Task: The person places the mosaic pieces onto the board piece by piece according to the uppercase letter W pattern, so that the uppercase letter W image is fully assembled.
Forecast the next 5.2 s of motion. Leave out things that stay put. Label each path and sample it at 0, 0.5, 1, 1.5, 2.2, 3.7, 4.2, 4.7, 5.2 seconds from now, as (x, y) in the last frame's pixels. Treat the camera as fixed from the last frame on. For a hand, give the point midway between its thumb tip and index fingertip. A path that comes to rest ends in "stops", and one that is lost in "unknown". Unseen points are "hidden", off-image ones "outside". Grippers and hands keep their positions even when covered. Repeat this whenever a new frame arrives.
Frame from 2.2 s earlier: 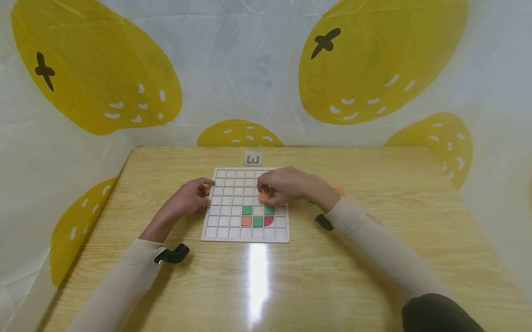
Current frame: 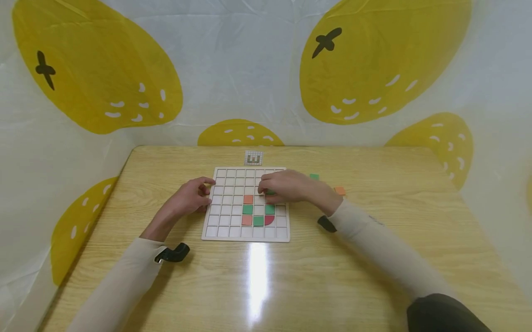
right hand: (269, 198) (284, 194) (295, 194) (307, 192) (327, 190) (349, 194) (346, 195) stops

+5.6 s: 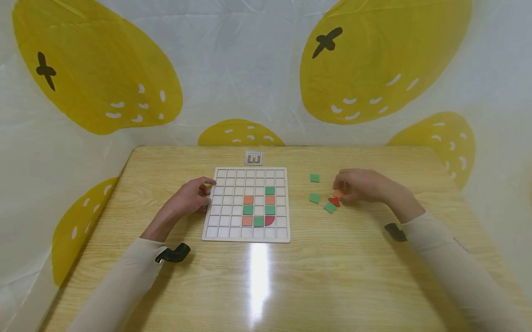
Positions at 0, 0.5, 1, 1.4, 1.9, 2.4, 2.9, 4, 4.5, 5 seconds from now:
orange square tile: (338, 194) (336, 190) (329, 186) (321, 184) (305, 184) (292, 186) (282, 189) (260, 194) (250, 197) (239, 197)
right hand: (347, 196) (344, 193) (337, 189) (326, 187) (312, 186) (298, 186) (287, 191) (267, 196) (255, 198) (243, 199)

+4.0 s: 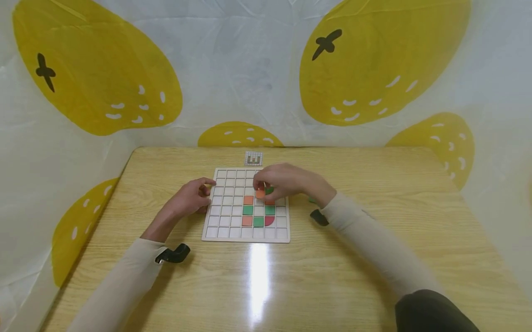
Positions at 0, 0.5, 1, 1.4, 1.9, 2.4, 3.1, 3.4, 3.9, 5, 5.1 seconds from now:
orange square tile: (260, 195) (250, 197) (239, 198) (232, 199) (228, 199) stops
right hand: (266, 197) (255, 198) (243, 200) (237, 200) (233, 201) (233, 201) (250, 198) (259, 198) (276, 195) (306, 187) (309, 187)

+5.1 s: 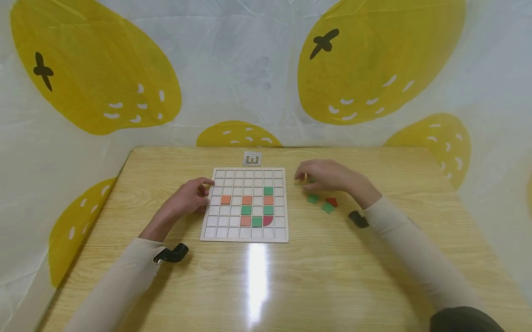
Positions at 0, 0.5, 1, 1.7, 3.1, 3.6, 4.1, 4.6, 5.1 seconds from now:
green square tile: (313, 177) (313, 177) (313, 177) (311, 179) (308, 178) (296, 181) (284, 184) (273, 188) (263, 193)
right hand: (307, 186) (317, 182) (322, 177) (320, 180) (315, 182) (303, 184) (291, 186) (279, 191) (269, 196)

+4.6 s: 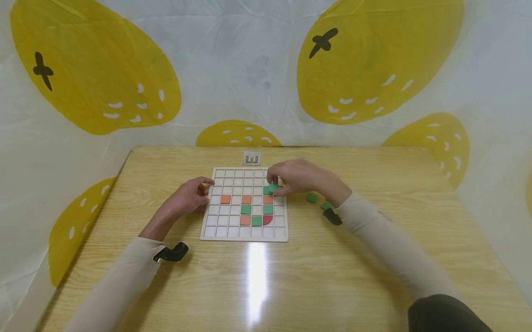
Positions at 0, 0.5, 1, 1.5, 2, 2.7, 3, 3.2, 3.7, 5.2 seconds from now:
green square tile: (273, 187) (263, 192) (252, 198) (243, 204) (235, 216) (234, 220) stops
right hand: (279, 190) (269, 195) (258, 199) (249, 207) (240, 219) (241, 221) (247, 217) (257, 212) (278, 208) (339, 202)

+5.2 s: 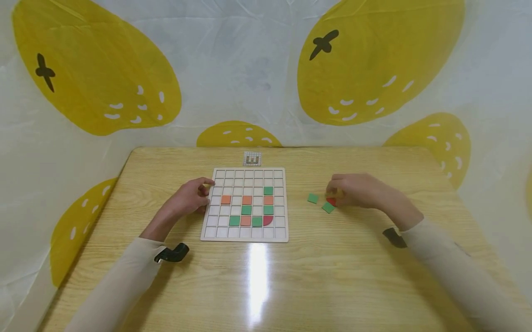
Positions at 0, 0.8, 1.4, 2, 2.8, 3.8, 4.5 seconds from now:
red quarter-circle tile: (332, 201) (331, 202) (332, 200) (327, 195) (302, 192) (268, 198) (249, 204)
right hand: (339, 202) (339, 204) (340, 206) (335, 200) (310, 196) (275, 201) (255, 208)

